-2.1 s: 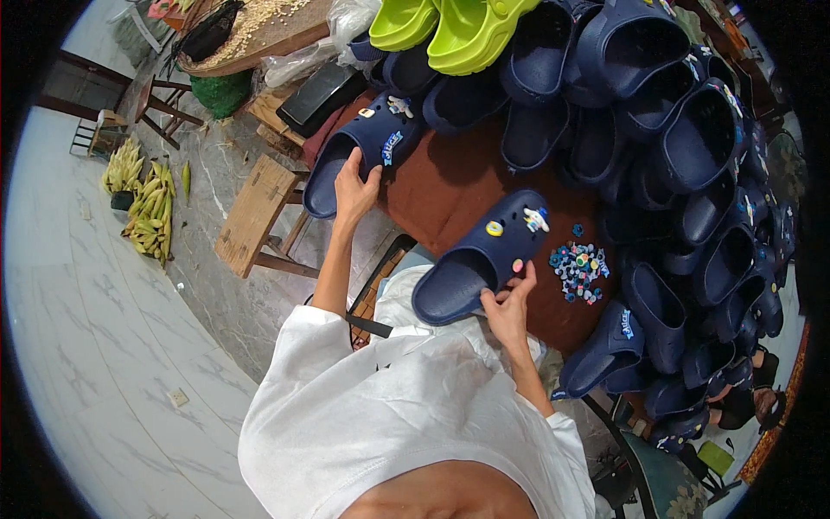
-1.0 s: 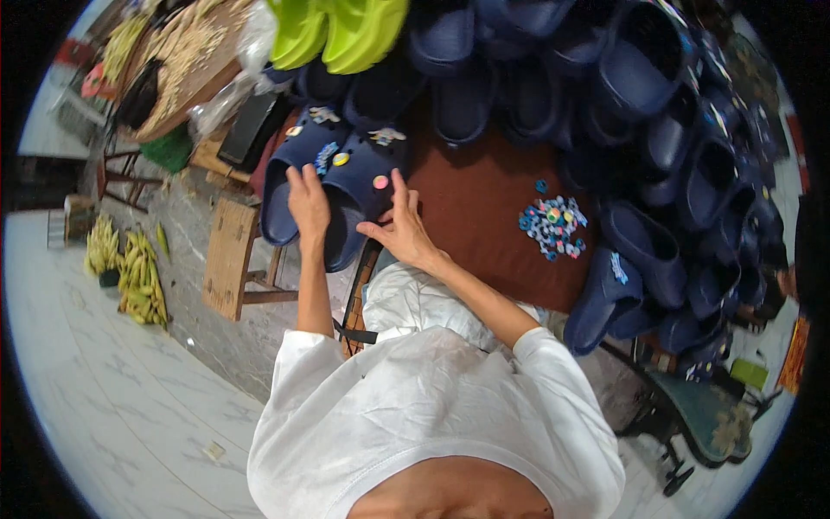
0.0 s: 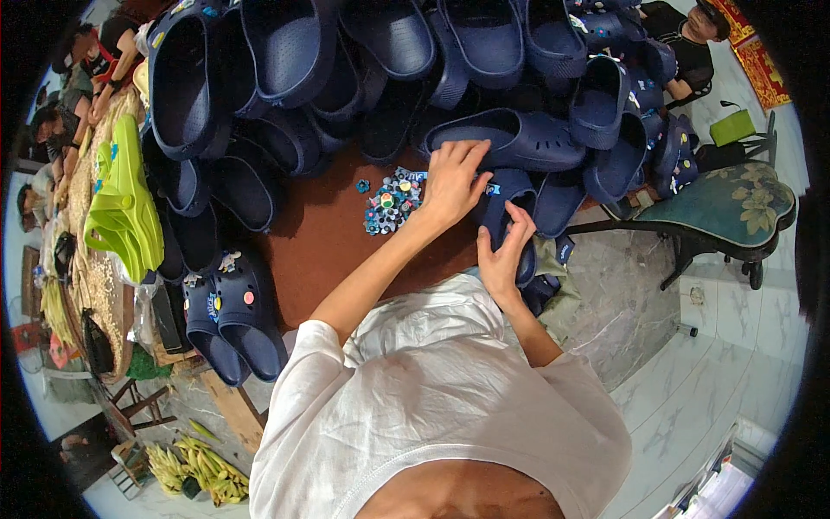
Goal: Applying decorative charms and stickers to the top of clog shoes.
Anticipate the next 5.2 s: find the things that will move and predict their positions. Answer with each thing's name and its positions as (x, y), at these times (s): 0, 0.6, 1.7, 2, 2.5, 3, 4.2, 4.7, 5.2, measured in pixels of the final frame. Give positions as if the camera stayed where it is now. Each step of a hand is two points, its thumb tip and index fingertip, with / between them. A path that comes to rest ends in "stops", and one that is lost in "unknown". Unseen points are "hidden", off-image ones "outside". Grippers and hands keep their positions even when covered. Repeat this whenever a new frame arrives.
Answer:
navy clog with ventilation holes: (506, 140) (425, 188) (328, 270) (330, 269) (340, 277) (344, 277) hidden (340, 279) (342, 278)
navy clog with side Alice banner: (508, 221) (511, 234) (503, 198) stops
blue Alice banner charm: hidden hidden hidden hidden (414, 195) (399, 205) (329, 232) stops
left hand: (484, 174)/(488, 147) (407, 230)/(408, 217) (338, 294)/(338, 282) (320, 268)/(326, 261) (320, 256)/(328, 242) (327, 250)/(336, 235) unknown
right hand: (485, 230)/(510, 204) (487, 220)/(512, 194) (423, 193)/(421, 175) (426, 180)/(421, 166) (418, 202)/(416, 192) (392, 215)/(395, 205) (335, 229)/(337, 221) (342, 233)/(330, 227) (352, 242)/(327, 226)

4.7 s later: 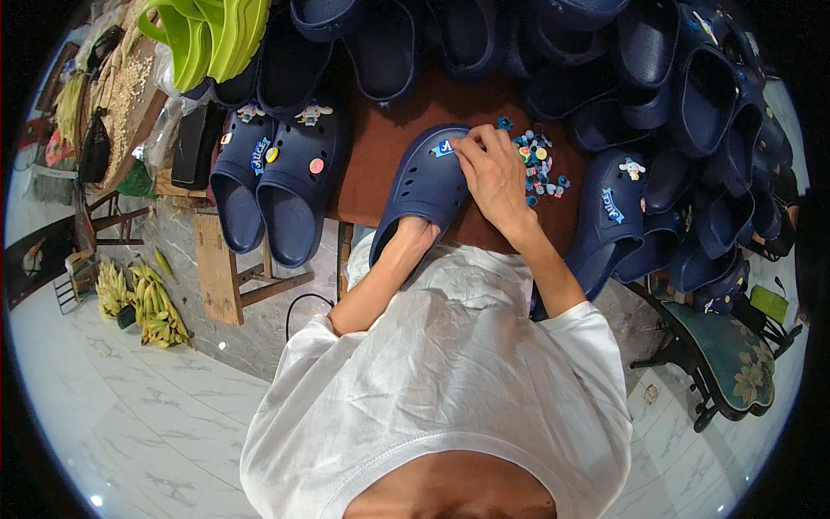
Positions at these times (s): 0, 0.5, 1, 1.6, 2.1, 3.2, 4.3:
left hand: (427, 160)/(444, 149) (427, 165)/(439, 153) (426, 163)/(441, 150) (427, 162)/(438, 149) (426, 162)/(435, 150) (417, 191)/(423, 181) (413, 194)/(423, 190)
right hand: (464, 156)/(456, 143) (466, 171)/(453, 140) (472, 171)/(457, 137) (497, 170)/(496, 144) (557, 205)/(555, 192) (553, 172)/(556, 168) (542, 177)/(546, 164)

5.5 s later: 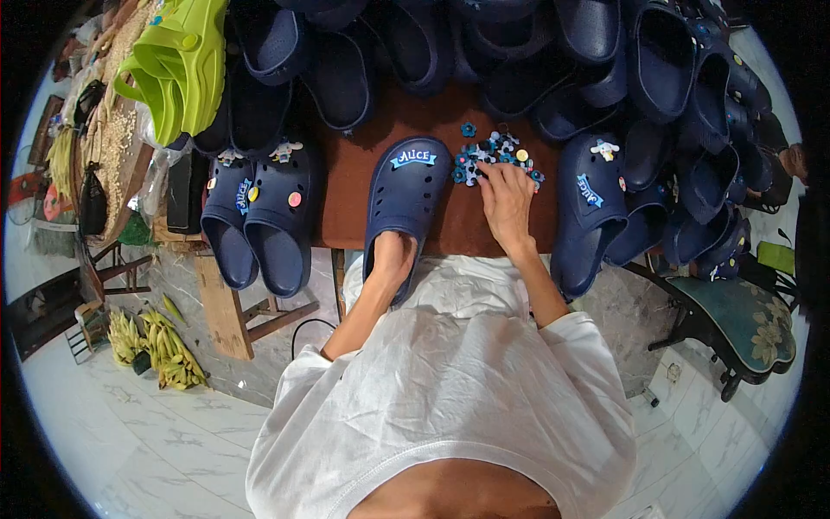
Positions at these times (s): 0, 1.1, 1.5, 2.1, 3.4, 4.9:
small pale blue cartoon charm: hidden (450, 191) (437, 207) (432, 211) (424, 201) (426, 208)
left hand: (392, 213)/(401, 202) (402, 209)/(407, 199) (408, 223)/(418, 214) (430, 226)/(429, 216) (392, 211)/(408, 201) (375, 212)/(393, 198)
right hand: (481, 183)/(481, 166) (457, 193)/(456, 191) (441, 208)/(439, 214) (437, 209)/(436, 215) (523, 207)/(528, 193) (501, 152)/(498, 142)

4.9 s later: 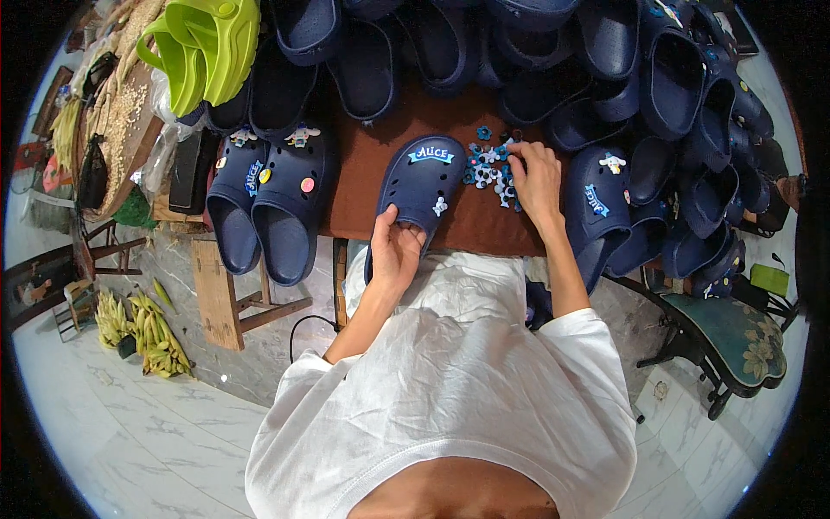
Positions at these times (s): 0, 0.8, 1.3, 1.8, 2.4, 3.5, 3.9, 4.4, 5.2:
blue Alice banner charm: (432, 154) (454, 167) (465, 167) (467, 170) (465, 168) (458, 164) (457, 163) (458, 164) (454, 159)
small pale blue cartoon charm: (440, 205) (457, 222) hidden hidden hidden hidden hidden hidden (451, 214)
blue flower charm: hidden (469, 180) (420, 198) (411, 208) (412, 193) (407, 194) stops
left hand: (390, 205)/(407, 193) (414, 215)/(418, 202) (409, 213)/(421, 199) (403, 214)/(419, 204) (407, 203)/(423, 196) (402, 195)/(409, 193) (403, 191)/(410, 192) stops
right hand: (515, 158)/(513, 148) (474, 188)/(474, 175) (432, 207)/(425, 197) (430, 220)/(418, 208) (436, 211)/(422, 201) (426, 199)/(413, 189) (428, 205)/(415, 189) (450, 221)/(431, 206) (477, 181)/(482, 163)

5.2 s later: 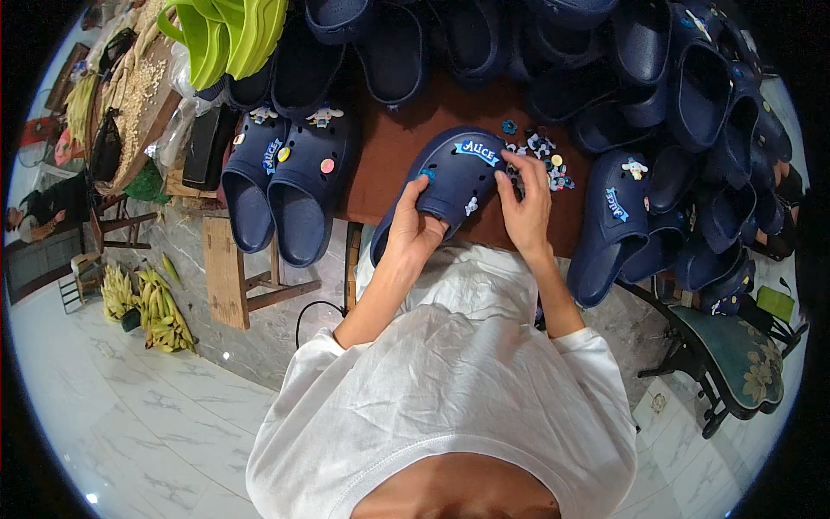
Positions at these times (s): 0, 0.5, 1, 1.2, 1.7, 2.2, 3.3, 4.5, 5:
navy clog with ventilation holes: (437, 193) (435, 195) (435, 195) (434, 197) (425, 199) (265, 189) (242, 160) (240, 168) (240, 168)
blue Alice banner charm: (477, 151) (468, 145) (471, 149) (470, 145) (465, 147) (261, 126) (228, 100) hidden hidden
small pale blue cartoon charm: (471, 205) (470, 200) (469, 204) (468, 196) (454, 199) (262, 204) (245, 140) stops
blue flower charm: (428, 175) (425, 173) (422, 178) (420, 172) (407, 172) (219, 184) (211, 152) hidden hidden
left hand: (427, 174)/(435, 172) (423, 175)/(432, 172) (440, 207)/(446, 192) (459, 212)/(453, 190) (440, 209)/(436, 201) (243, 227)/(252, 209) (262, 189)/(239, 179) (447, 209)/(455, 195) (447, 206)/(455, 192)
right hand: (500, 174)/(505, 156) (475, 151)/(483, 141) (485, 200)/(490, 186) (468, 215)/(477, 193) (469, 214)/(478, 192) (447, 228)/(449, 208) (494, 224)/(493, 215) (704, 218)/(698, 212) (684, 235)/(687, 230)

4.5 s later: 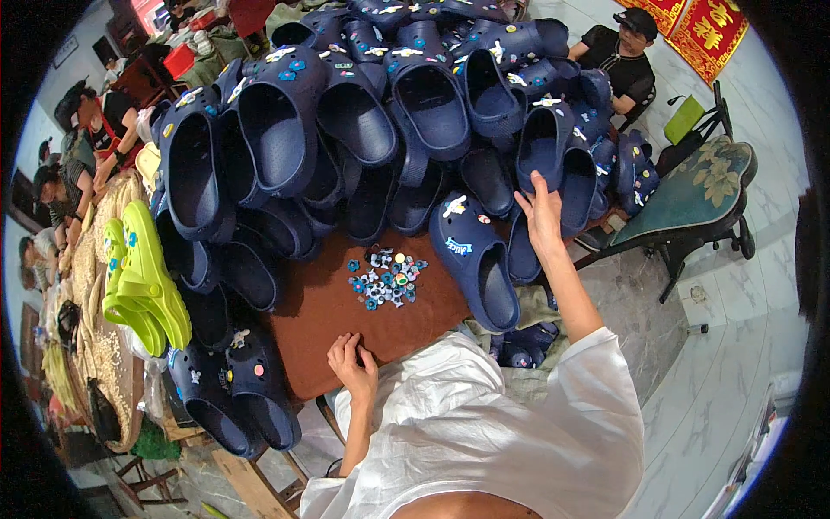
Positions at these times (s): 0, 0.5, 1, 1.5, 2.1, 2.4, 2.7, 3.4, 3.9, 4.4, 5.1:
navy clog with side Alice banner: (475, 261) (475, 261) (475, 263) (433, 314) (346, 338) stops
white cartoon dog charm: (455, 206) (455, 206) (456, 207) (408, 252) (307, 290) (313, 284) (313, 287) (321, 270) (373, 259) stops
round baseball charm: (484, 219) (484, 219) (485, 219) (442, 270) (335, 300) (341, 297) (341, 298) (342, 300) (342, 299) (341, 298) (370, 265)
left hand: (360, 349)/(357, 336) (359, 348)/(356, 335) (362, 348)/(359, 336) (341, 352)/(341, 341) (304, 319)/(297, 306) (313, 296)/(300, 281) (320, 292)/(307, 281) (310, 294)/(303, 282) (312, 335)/(310, 322) (318, 334)/(319, 322) (326, 335)/(320, 324)
right hand: (534, 173)/(532, 172) (533, 202)/(537, 194) (500, 249)/(500, 229) (464, 308)/(453, 288) (359, 325)/(356, 310) (349, 283)/(343, 275) (327, 283)/(312, 273) (329, 267)/(329, 262) (382, 258)/(376, 249) (343, 305)/(339, 293) (367, 274)/(377, 270)

